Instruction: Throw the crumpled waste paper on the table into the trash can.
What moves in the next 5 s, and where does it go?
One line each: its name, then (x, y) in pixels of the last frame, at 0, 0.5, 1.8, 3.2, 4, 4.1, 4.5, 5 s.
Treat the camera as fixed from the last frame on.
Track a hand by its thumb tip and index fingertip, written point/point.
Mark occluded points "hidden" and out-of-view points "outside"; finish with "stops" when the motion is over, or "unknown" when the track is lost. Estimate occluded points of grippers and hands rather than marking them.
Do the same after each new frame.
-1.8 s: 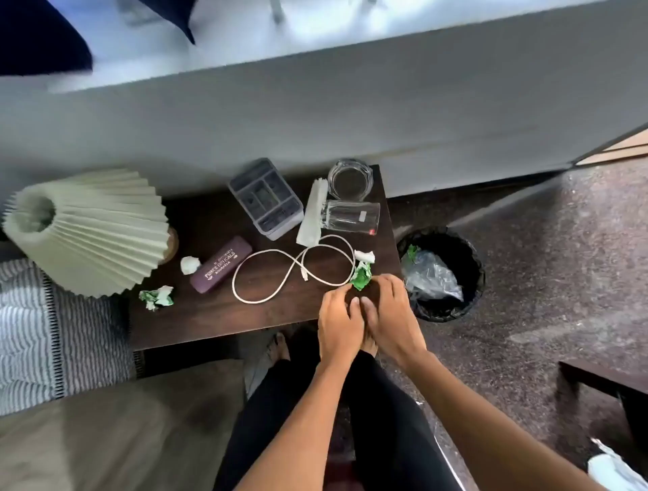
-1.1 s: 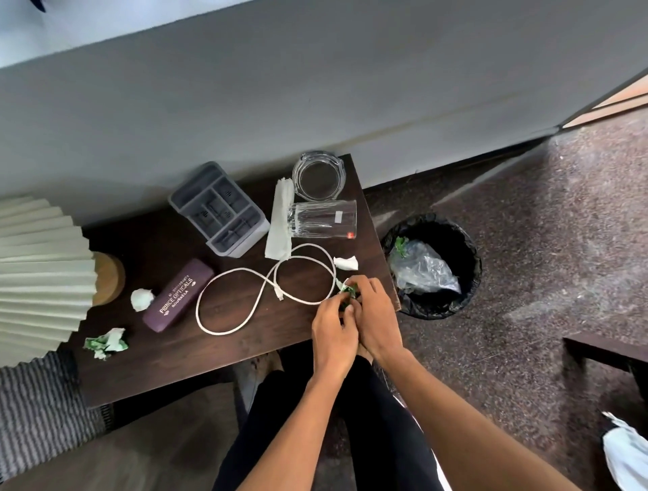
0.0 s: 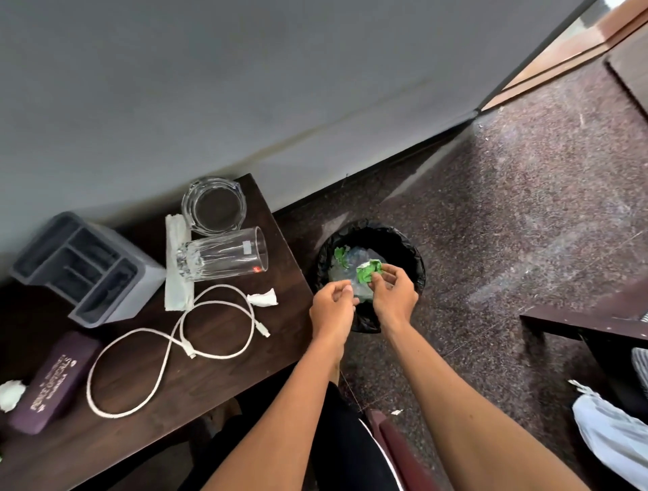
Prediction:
crumpled green and white paper: (369, 271) (347, 249) stops
small crumpled white paper: (262, 298) (262, 298) (305, 295) (338, 250) stops
crumpled green and white paper: outside outside outside outside outside outside outside (9, 462)
left hand: (348, 286)/(355, 282) (314, 289)/(322, 280) (295, 290)/(301, 285) (283, 337)/(275, 307) outside outside outside outside
right hand: (380, 273)/(383, 267) (342, 285)/(343, 280) (303, 303)/(301, 296) (296, 339)/(310, 294) outside outside outside outside

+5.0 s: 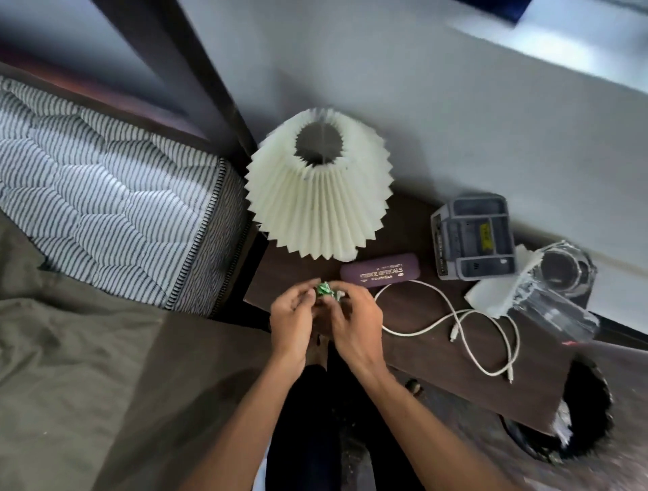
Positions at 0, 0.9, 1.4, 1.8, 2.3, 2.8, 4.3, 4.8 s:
crumpled green and white paper: (326, 291) (592, 419) (554, 374) stops
crumpled white paper ball: (346, 255) (346, 255) (346, 255) (346, 255) (346, 255) hidden (605, 418) (603, 408)
left hand: (311, 294)/(322, 283) (615, 406)/(627, 406) (596, 402)/(596, 397) (497, 348)/(507, 345) (325, 282)/(332, 272) (333, 259)/(328, 247) (593, 406)/(612, 414) (604, 408)/(607, 410)
right hand: (329, 297)/(329, 287) (617, 428)/(619, 426) (604, 432)/(609, 425) (571, 397)/(579, 383) (371, 277)/(377, 261) (359, 260)/(358, 252) (623, 430)/(625, 427) (618, 413)/(620, 416)

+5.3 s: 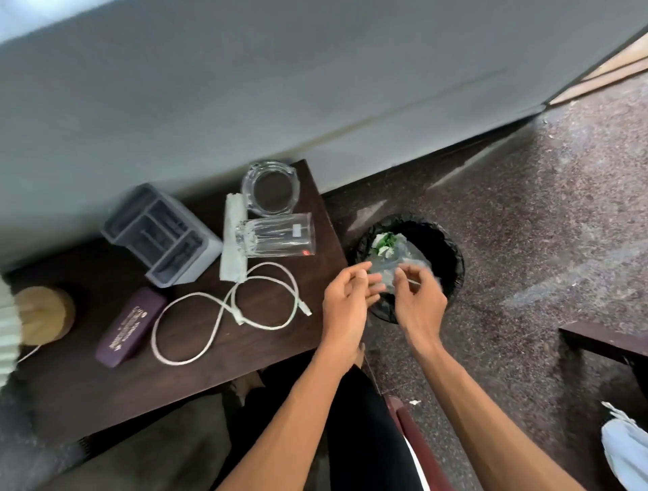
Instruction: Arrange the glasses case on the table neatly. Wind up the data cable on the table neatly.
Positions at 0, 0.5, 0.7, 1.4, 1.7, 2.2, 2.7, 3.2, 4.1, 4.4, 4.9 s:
purple glasses case: (131, 326) (131, 326) (131, 326) (126, 318) (114, 296) (115, 284) (115, 281) (99, 288) stops
white data cable: (227, 308) (227, 308) (227, 308) (227, 308) (227, 308) (227, 308) (227, 308) (227, 308) (218, 327) (206, 360) (117, 425)
left hand: (360, 272)/(373, 266) (101, 386)/(113, 370) (89, 379)/(89, 367) (91, 346)/(90, 341) (78, 324)/(70, 327) (82, 315)/(99, 320) (83, 314)/(95, 321) (137, 358)/(133, 349) (235, 361)/(233, 354) (153, 387)/(158, 377) outside/(92, 433)
right hand: (400, 269)/(397, 269) (163, 338)/(160, 334) (133, 336)/(137, 319) (142, 306)/(166, 284) (132, 294)/(156, 268) (122, 289)/(154, 259) (130, 289)/(155, 259) (171, 347)/(174, 319) (257, 362)/(256, 354) (250, 364)/(248, 359) (135, 400)/(143, 392)

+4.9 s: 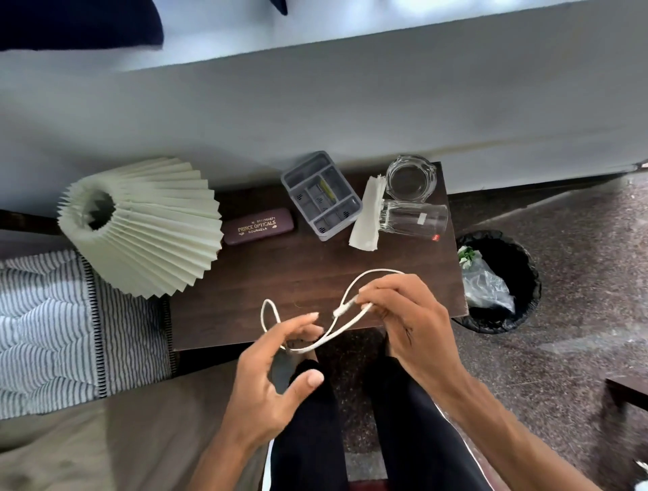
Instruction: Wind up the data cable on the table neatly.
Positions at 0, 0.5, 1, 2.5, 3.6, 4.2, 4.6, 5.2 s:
white data cable: (332, 316) (308, 315) (274, 324) (280, 341) (285, 328) (296, 318) (299, 347) (286, 329)
left hand: (321, 358)/(314, 317) (202, 342)/(238, 355) (275, 314)/(345, 365) (233, 287)/(331, 304) (291, 298)/(331, 310) (240, 275)/(338, 288) (295, 311)/(330, 376) (267, 291)/(265, 368)
right hand: (371, 295)/(357, 296) (305, 330)/(307, 338) (297, 314)/(272, 308) (301, 372)/(298, 375) (290, 405)/(317, 404) (300, 370)/(302, 366) (308, 344)/(330, 335) (316, 312)/(272, 327)

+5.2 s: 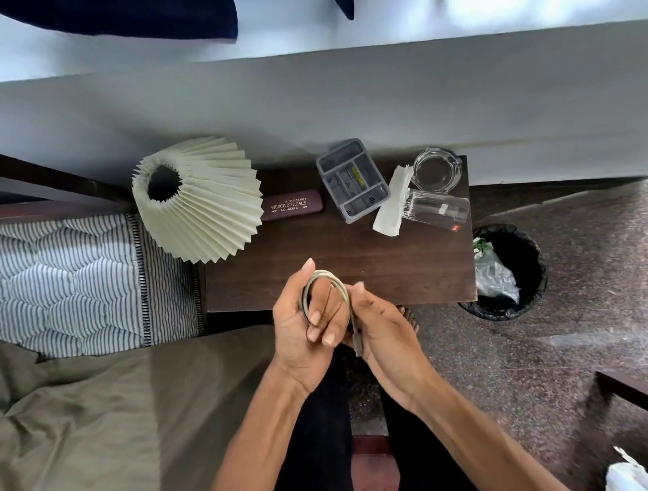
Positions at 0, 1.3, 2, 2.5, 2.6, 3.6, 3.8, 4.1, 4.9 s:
white data cable: (326, 298) (312, 248) (294, 229) (291, 227) (291, 229) (293, 226) stops
left hand: (317, 264)/(317, 325) (297, 238)/(310, 242) (279, 225)/(278, 228) (280, 221)/(274, 222) (282, 221)/(273, 219) (274, 223)/(273, 224) (276, 225)/(275, 224) (276, 224)/(274, 224) (283, 222)/(281, 227)
right hand: (355, 285)/(317, 294) (332, 241)/(326, 221) (310, 225)/(307, 215) (305, 221)/(306, 209) (304, 221)/(306, 208) (314, 219)/(317, 217) (318, 224)/(317, 216) (320, 228)/(317, 216) (301, 226)/(314, 215)

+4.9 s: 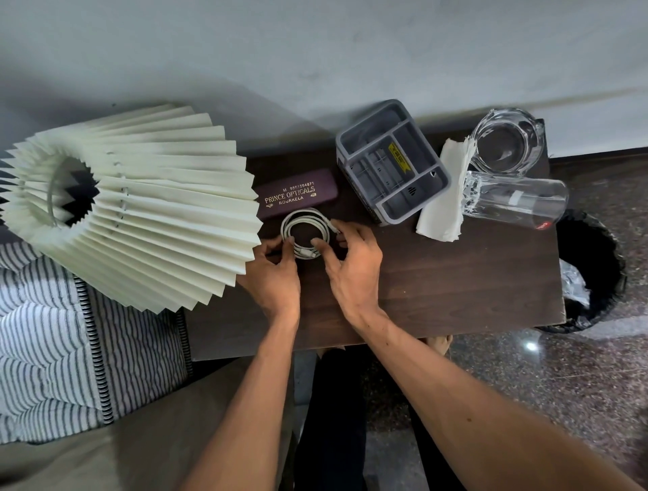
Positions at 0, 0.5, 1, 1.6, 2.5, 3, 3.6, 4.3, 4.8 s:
white data cable: (306, 234) (310, 234) (313, 240) (308, 251) (310, 248) (306, 243) (307, 241) (315, 248) (315, 248)
left hand: (290, 232)/(286, 238) (300, 238)/(288, 240) (300, 237)/(283, 231) (299, 246)/(305, 240) (287, 236)/(292, 225) (290, 230)/(286, 223) (287, 237)/(277, 240) (283, 256)/(276, 251) (329, 174)/(328, 158)
right hand: (316, 236)/(333, 219) (328, 236)/(332, 224) (330, 238)/(333, 224) (326, 240)/(325, 225) (307, 248)/(317, 221) (325, 233)/(324, 212) (323, 236)/(329, 211) (335, 240)/(344, 219) (451, 211)/(463, 207)

